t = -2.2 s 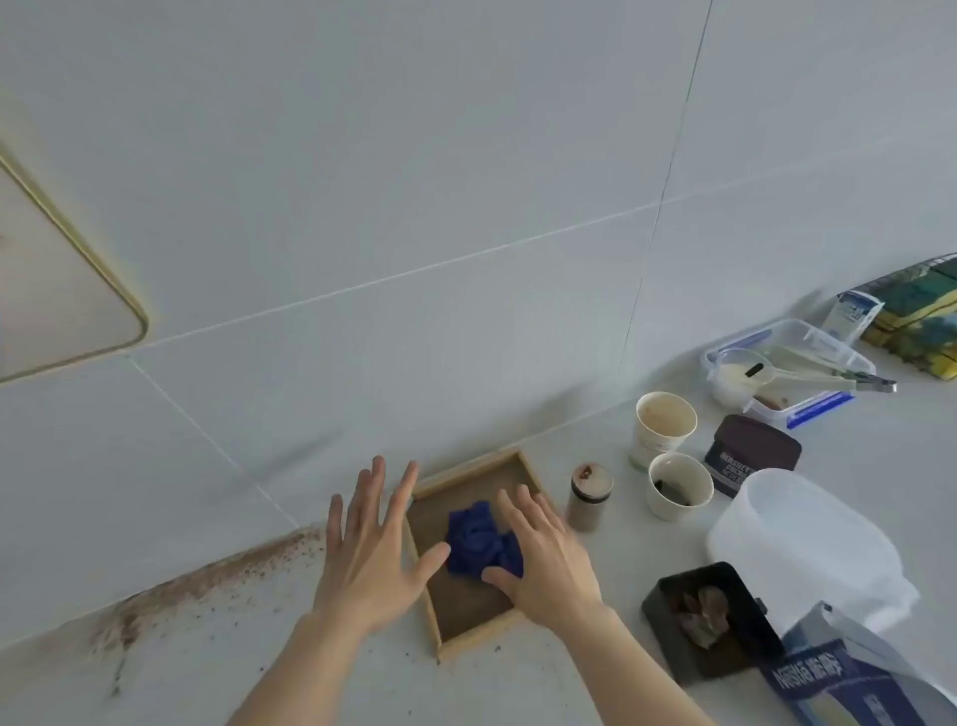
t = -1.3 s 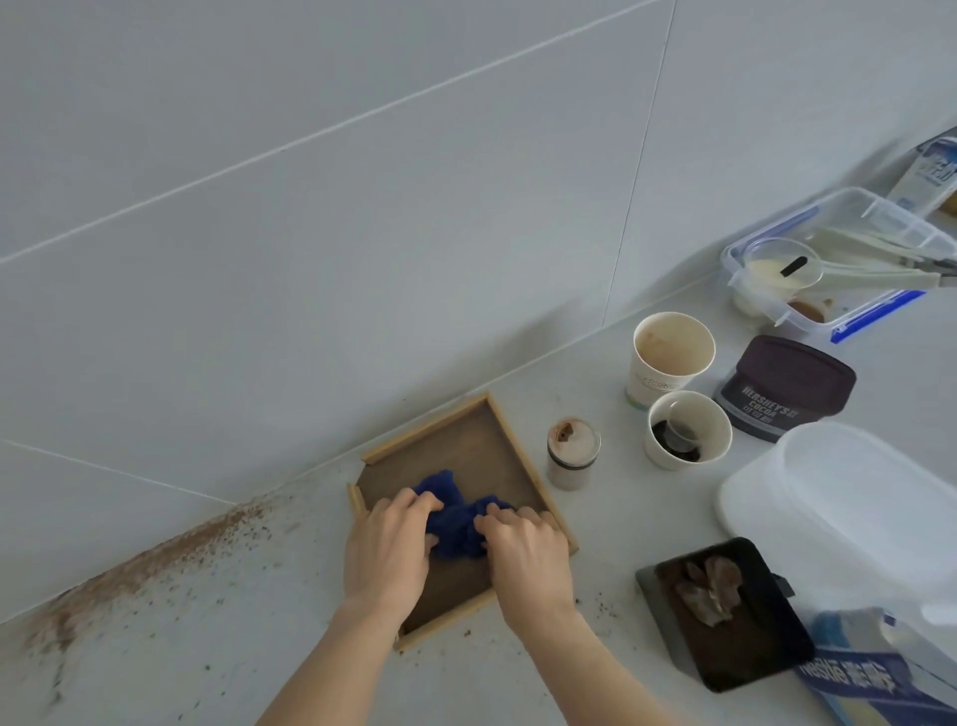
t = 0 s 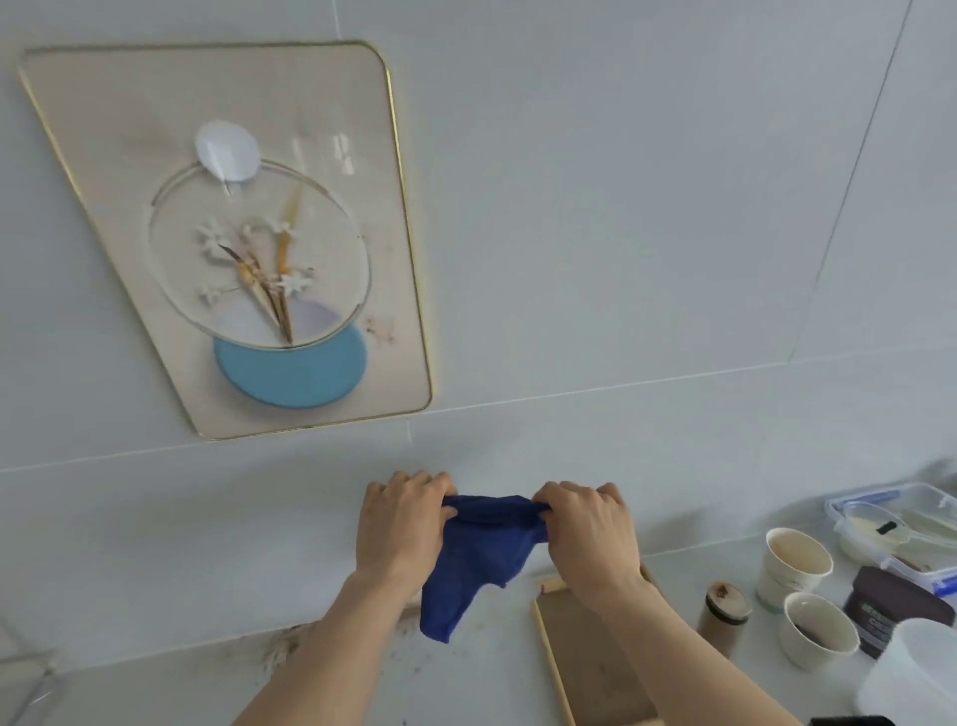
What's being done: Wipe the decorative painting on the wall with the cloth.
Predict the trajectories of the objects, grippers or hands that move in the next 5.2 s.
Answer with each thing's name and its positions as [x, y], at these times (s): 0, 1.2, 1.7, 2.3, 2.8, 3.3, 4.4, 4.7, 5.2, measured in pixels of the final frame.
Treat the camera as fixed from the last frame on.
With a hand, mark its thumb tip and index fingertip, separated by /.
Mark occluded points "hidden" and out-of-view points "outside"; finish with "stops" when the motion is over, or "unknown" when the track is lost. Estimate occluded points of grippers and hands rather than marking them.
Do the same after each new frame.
blue cloth: [478, 548] [318, 474] [376, 369] [374, 399] [383, 353] [385, 398] [378, 288] [392, 332] [364, 328]
left hand: [448, 494]/[450, 494] [324, 394]/[337, 383] [315, 302]/[309, 254] [338, 296]/[322, 240] stops
right hand: [570, 514]/[541, 504] [324, 413]/[335, 387] [406, 350]/[388, 324] [387, 372]/[386, 334] [418, 306]/[395, 284] [423, 358]/[392, 334] [413, 202]/[391, 189] [425, 267]/[401, 259] [388, 264]/[371, 255]

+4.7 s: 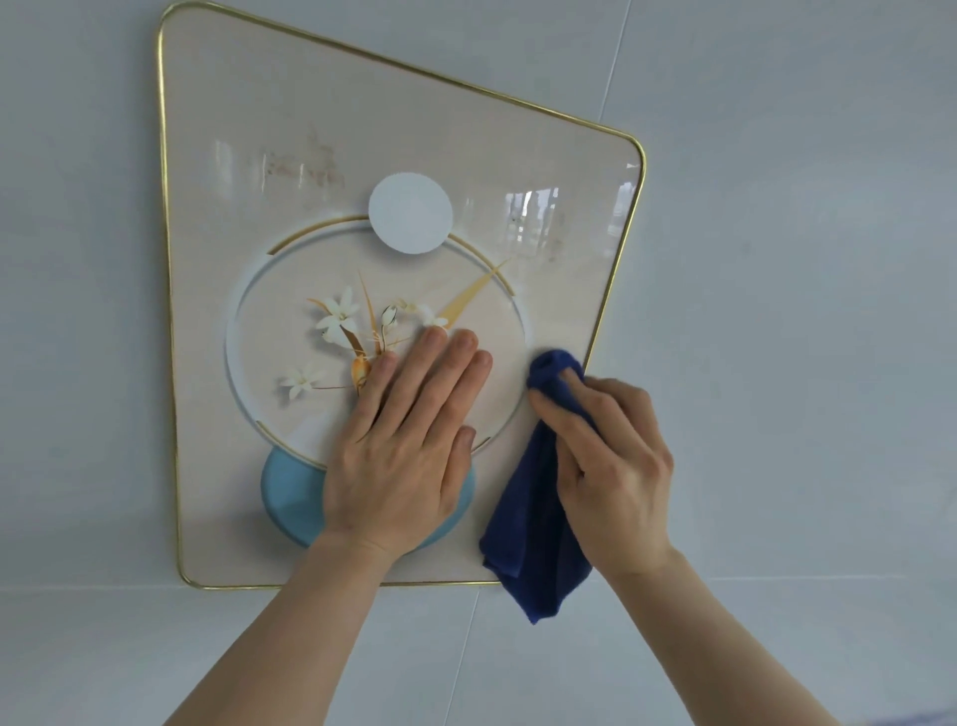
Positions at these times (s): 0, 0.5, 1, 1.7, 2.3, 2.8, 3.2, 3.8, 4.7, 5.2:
blue cloth: [535, 494] [516, 492] [551, 546] [525, 346] [558, 349] [537, 368] [541, 456] [347, 367] [343, 368] [368, 470]
left hand: [457, 414]/[470, 342] [457, 414]/[462, 341] [457, 414]/[465, 343] [473, 321]/[450, 217] [479, 323]/[454, 221] [476, 322]/[455, 221] [479, 321]/[451, 220] [288, 324]/[159, 154] [283, 322]/[160, 164] [294, 330]/[157, 159]
right hand: [588, 408]/[555, 389] [559, 402]/[528, 379] [587, 487]/[554, 456] [546, 243]/[554, 180] [590, 253]/[549, 217] [579, 273]/[529, 242] [589, 361]/[542, 342] [392, 250]/[320, 190] [396, 240]/[318, 199] [410, 359]/[361, 326]

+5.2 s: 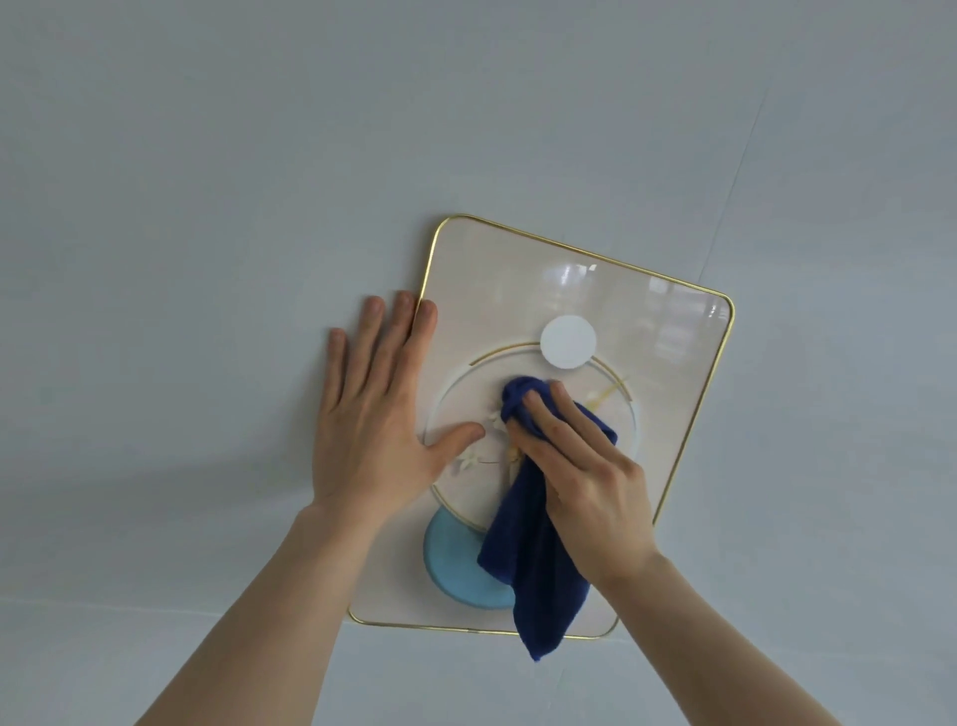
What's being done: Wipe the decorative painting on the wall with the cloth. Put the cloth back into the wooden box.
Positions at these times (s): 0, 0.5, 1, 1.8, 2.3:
blue cloth: [534, 531] outside outside outside outside
left hand: [477, 419]/[410, 300] [473, 442]/[427, 340] outside/[657, 652] outside outside
right hand: [568, 447]/[523, 418] [585, 628]/[553, 602] [682, 670]/[679, 642] outside outside

